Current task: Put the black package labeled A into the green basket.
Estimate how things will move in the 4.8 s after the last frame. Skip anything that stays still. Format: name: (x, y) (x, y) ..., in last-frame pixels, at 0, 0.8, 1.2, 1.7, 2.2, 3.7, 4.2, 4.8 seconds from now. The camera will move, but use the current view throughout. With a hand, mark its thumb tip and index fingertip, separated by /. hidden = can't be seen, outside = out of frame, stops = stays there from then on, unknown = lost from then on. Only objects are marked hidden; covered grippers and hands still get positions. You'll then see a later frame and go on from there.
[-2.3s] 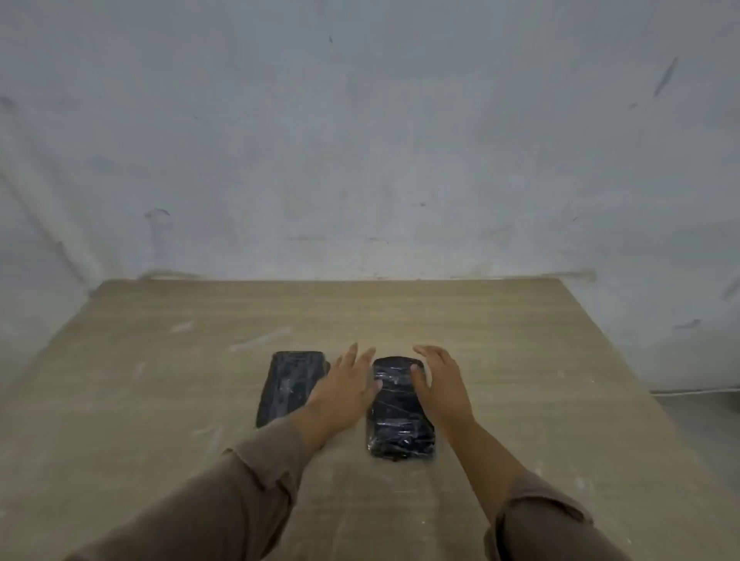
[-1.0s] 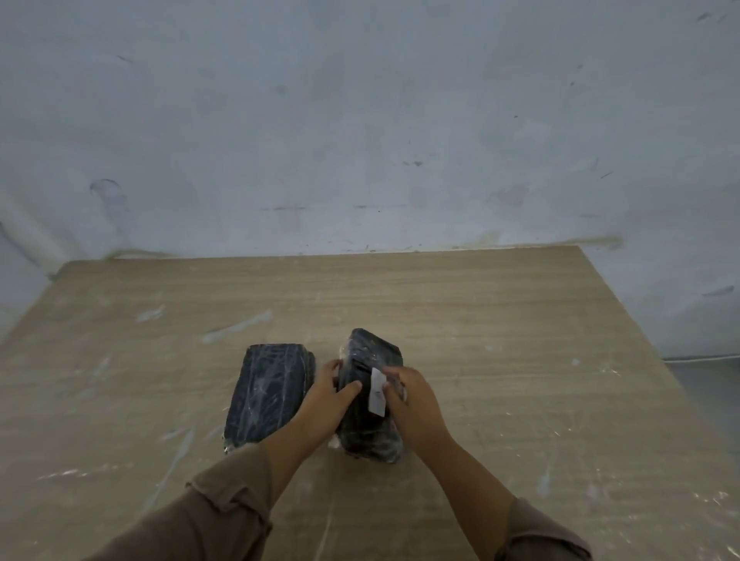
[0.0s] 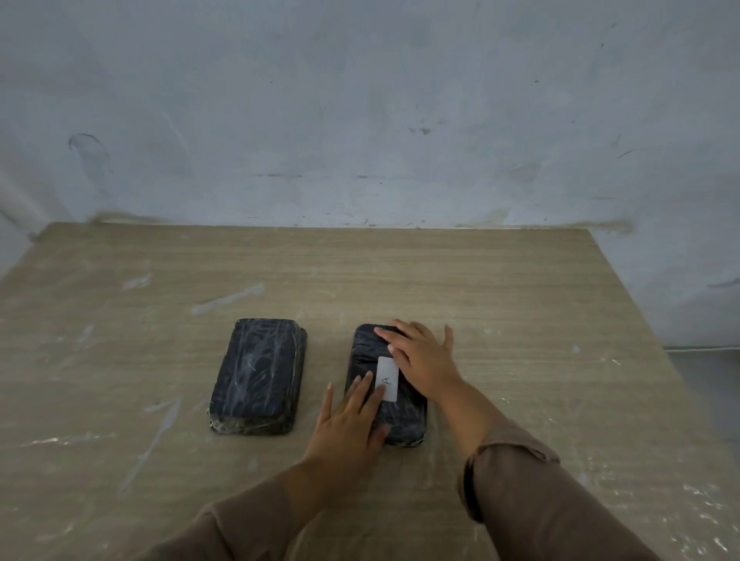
black package labeled A: (387, 385) (388, 373) (390, 361) (298, 346) (106, 409) outside outside (30, 394)
left hand: (386, 417)/(382, 374) (381, 397)/(362, 352) (378, 382)/(363, 334) (227, 363)/(219, 311) (20, 406)/(36, 348) outside outside outside
right hand: (391, 343)/(378, 326) (420, 358)/(445, 331) (417, 341)/(443, 316) (342, 327)/(378, 300) (152, 385)/(212, 348) outside outside (39, 387)/(70, 378)

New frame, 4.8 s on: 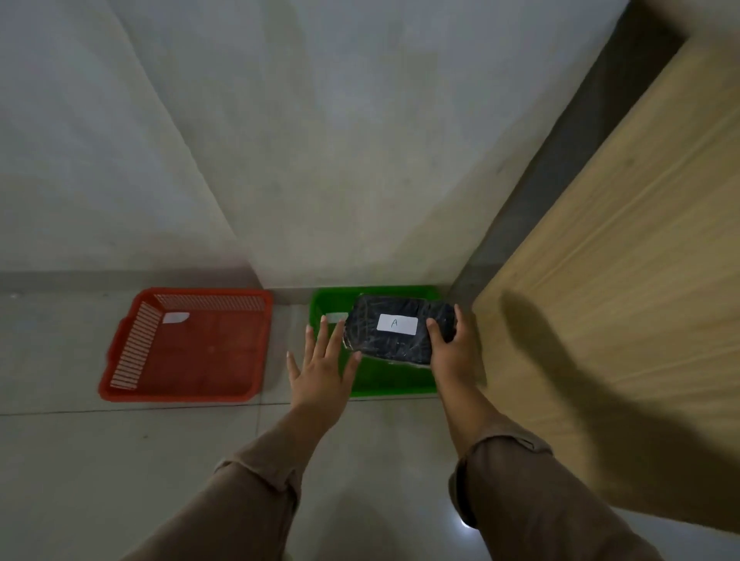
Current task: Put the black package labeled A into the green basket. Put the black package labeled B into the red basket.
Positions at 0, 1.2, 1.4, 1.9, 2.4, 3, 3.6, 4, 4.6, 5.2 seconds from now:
left hand: (357, 349)/(340, 315) (365, 382)/(361, 360) (365, 382)/(360, 360) (361, 370)/(353, 344) (334, 243)/(323, 197) unknown
right hand: (431, 316)/(456, 303) (398, 343)/(391, 329) (397, 342)/(390, 327) (383, 331)/(390, 318) (394, 254)/(409, 216) unknown

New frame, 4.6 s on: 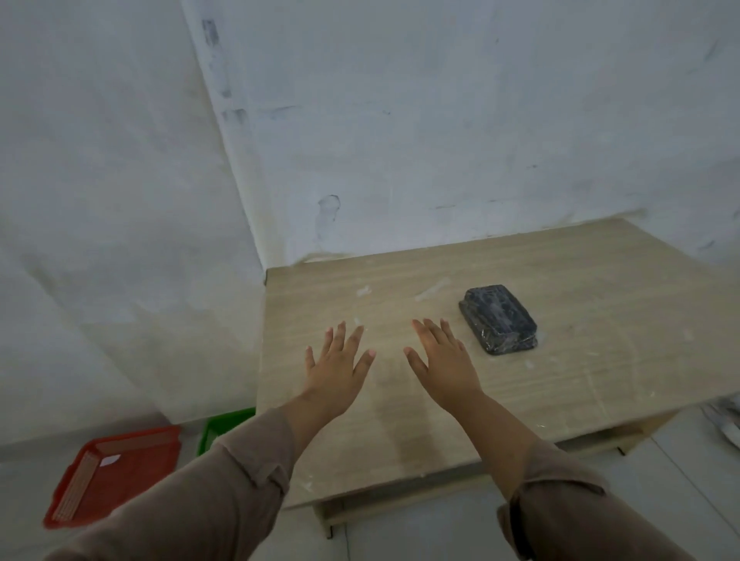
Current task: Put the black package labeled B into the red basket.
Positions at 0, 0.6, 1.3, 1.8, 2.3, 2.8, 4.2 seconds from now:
black package labeled B: (498, 319) (498, 319) (528, 319) (498, 309) (466, 327) (474, 330) (504, 334)
left hand: (372, 349)/(361, 323) (505, 311)/(487, 292) (547, 327)/(534, 306) (510, 289)/(501, 309) (452, 334)/(442, 322) (467, 325)/(459, 307) (494, 326)/(464, 318)
right hand: (408, 345)/(415, 316) (525, 306)/(525, 289) (548, 293)/(549, 303) (515, 281)/(507, 275) (478, 336)/(465, 322) (491, 340)/(481, 320) (527, 330)/(520, 309)

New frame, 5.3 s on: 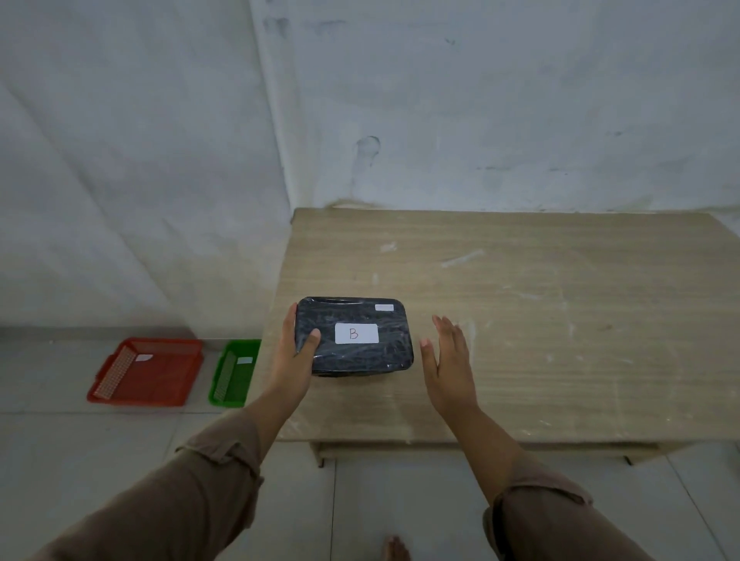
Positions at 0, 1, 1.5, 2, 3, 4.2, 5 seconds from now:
black package labeled B: (354, 335) (159, 277) (63, 271) outside (116, 352) (165, 370) (174, 362)
left hand: (316, 329)/(296, 302) (118, 271)/(109, 250) (24, 267)/(21, 246) outside (98, 348)/(96, 338) (162, 383)/(168, 367) (171, 375)/(178, 358)
right hand: (425, 340)/(434, 316) (218, 272)/(232, 258) (110, 265)/(132, 253) (46, 242)/(67, 231) (139, 349)/(152, 343) (170, 378)/(181, 363) (168, 378)/(179, 363)

